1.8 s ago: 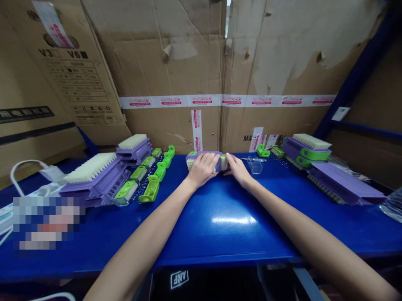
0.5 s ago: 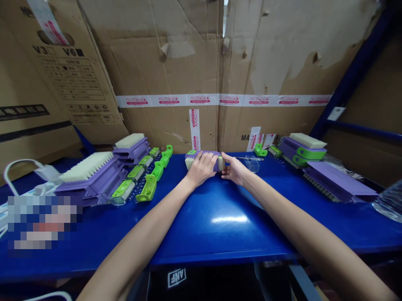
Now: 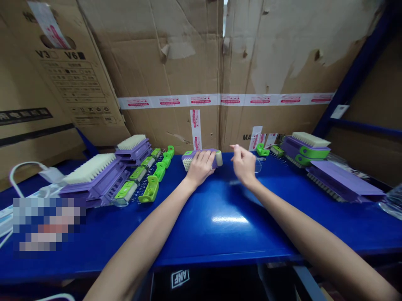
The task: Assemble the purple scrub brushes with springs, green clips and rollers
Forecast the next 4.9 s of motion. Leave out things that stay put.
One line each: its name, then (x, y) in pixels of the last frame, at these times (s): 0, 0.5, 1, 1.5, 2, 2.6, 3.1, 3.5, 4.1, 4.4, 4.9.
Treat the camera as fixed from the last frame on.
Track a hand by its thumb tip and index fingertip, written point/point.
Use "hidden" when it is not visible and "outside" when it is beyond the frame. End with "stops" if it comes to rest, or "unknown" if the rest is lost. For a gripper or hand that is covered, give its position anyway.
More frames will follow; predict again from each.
purple scrub brush with green end and roller: (202, 160) (200, 159) (203, 161) (205, 163) (205, 163) (209, 163) (217, 161) (216, 163) (218, 164) stops
clear plastic roller cover: (258, 167) (252, 162) (224, 169) (224, 168) (226, 166) (228, 165) (235, 165) (235, 166) hidden hidden hidden
left hand: (213, 166)/(215, 153) (212, 166)/(214, 152) (215, 168)/(218, 153) (218, 172)/(222, 158) (218, 173)/(221, 166) (221, 173)/(225, 165) (216, 169)/(202, 146) (216, 170)/(202, 150) (218, 172)/(204, 151) stops
right hand: (235, 145)/(227, 150) (248, 166)/(255, 158) (224, 160)/(228, 142) (222, 163)/(226, 145) (220, 167)/(223, 149) (220, 166)/(223, 150) (232, 154)/(231, 153) (233, 153)/(231, 155) (233, 157)/(232, 160) (234, 160)/(234, 163) (234, 160)/(234, 163)

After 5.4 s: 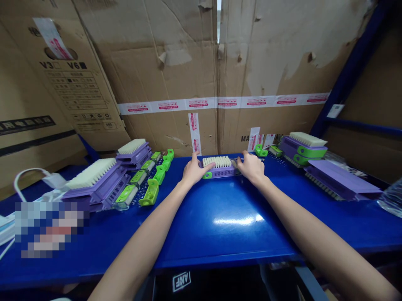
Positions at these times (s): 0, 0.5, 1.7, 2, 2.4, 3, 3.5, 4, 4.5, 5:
purple scrub brush with green end and roller: (219, 167) (215, 163) (226, 171) (225, 170) (234, 174) (274, 181) (282, 181) stops
purple scrub brush body: (339, 180) (339, 180) (339, 180) (339, 180) (339, 180) (339, 180) (327, 174) (328, 176) (307, 153) (220, 162)
left hand: (214, 164)/(200, 152) (214, 163)/(199, 153) (211, 170)/(208, 171) stops
right hand: (239, 158)/(242, 155) (231, 160)/(232, 156) (220, 162)/(225, 156) (216, 170)/(224, 161) (232, 176)/(231, 164) (274, 184)/(270, 167) (314, 166)/(325, 157) (314, 175)/(328, 163) (298, 158)/(313, 142) (219, 168)/(224, 157)

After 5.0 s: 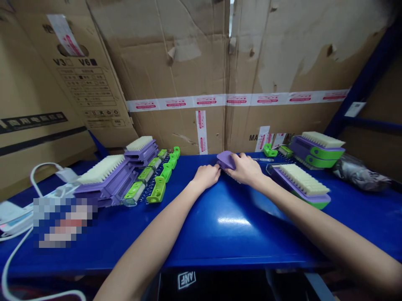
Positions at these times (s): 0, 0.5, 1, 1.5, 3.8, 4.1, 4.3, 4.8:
purple scrub brush with green end and roller: (300, 184) (300, 184) (303, 184) (293, 182) (351, 184) (361, 190) stops
purple scrub brush body: (227, 161) (235, 167) (235, 167) (235, 167) (235, 167) (235, 167) (235, 167) (223, 154)
right hand: (226, 168)/(231, 157) (284, 178)/(297, 159) (306, 192)/(317, 170) (295, 198)/(297, 175) (355, 191)/(356, 181) (324, 174)/(331, 160) (252, 176)/(253, 158) (227, 160)/(226, 150)

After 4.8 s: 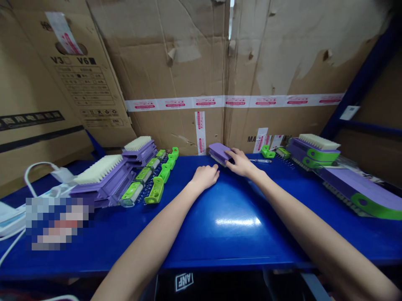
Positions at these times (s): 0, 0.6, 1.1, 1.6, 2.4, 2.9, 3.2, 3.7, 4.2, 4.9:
purple scrub brush body: (222, 155) (220, 154) (219, 156) (213, 157) stops
green plastic end clip: (268, 152) (268, 152) (268, 152) (268, 152) (269, 151) (272, 150) (270, 152) (269, 153) (248, 146) (248, 148)
left hand: (218, 172)/(215, 171) (222, 163)/(217, 153) (218, 168)/(218, 153) (216, 168)/(213, 154) stops
right hand: (226, 161)/(225, 151) (230, 156)/(227, 146) (233, 162)/(237, 147) (238, 161)/(235, 152) (264, 158)/(265, 153) (267, 160)/(268, 158) (269, 160)/(269, 160) (270, 159)/(269, 159) (252, 154)/(250, 150) (255, 145)/(257, 141)

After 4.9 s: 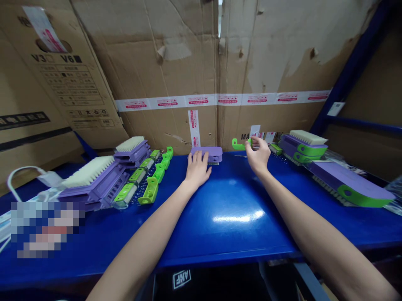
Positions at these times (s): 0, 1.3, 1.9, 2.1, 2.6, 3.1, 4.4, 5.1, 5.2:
green plastic end clip: (241, 145) (229, 159) (230, 161) (224, 163) (226, 161) (223, 163) stops
left hand: (210, 166)/(207, 153) (213, 168)/(212, 155) (213, 168)/(212, 154) (212, 168)/(212, 154) (216, 169)/(213, 157) (215, 171)/(212, 149) stops
right hand: (247, 142)/(250, 138) (233, 149)/(233, 154) (233, 154)/(230, 154) (228, 155)/(226, 154) (228, 154)/(228, 151) (220, 159)/(220, 150) (217, 160)/(218, 150) stops

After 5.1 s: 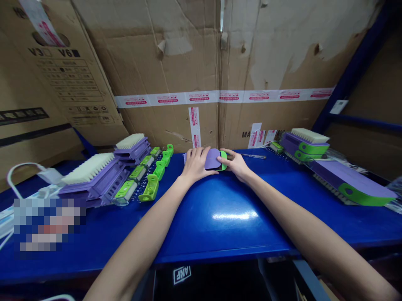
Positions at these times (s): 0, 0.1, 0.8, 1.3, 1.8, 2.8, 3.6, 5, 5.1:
purple scrub brush body: (205, 160) (205, 160) (204, 161) (205, 162) (205, 162) (211, 156) (217, 150) (213, 151) (213, 151)
green plastic end clip: (224, 160) (223, 160) (222, 161) (222, 161) (223, 162) (221, 161) (206, 151) hidden hidden
left hand: (217, 172)/(210, 148) (217, 170)/(211, 149) (214, 170)/(213, 152) (214, 170)/(216, 152) (215, 170)/(214, 153) (220, 169)/(218, 154) (214, 165)/(218, 156) (206, 156)/(205, 149) (210, 159)/(209, 152)
right hand: (216, 157)/(218, 149) (216, 157)/(219, 149) (221, 160)/(219, 149) (219, 159)/(220, 151) (219, 159)/(220, 152) (229, 148)/(229, 145) (234, 146)/(233, 146) stops

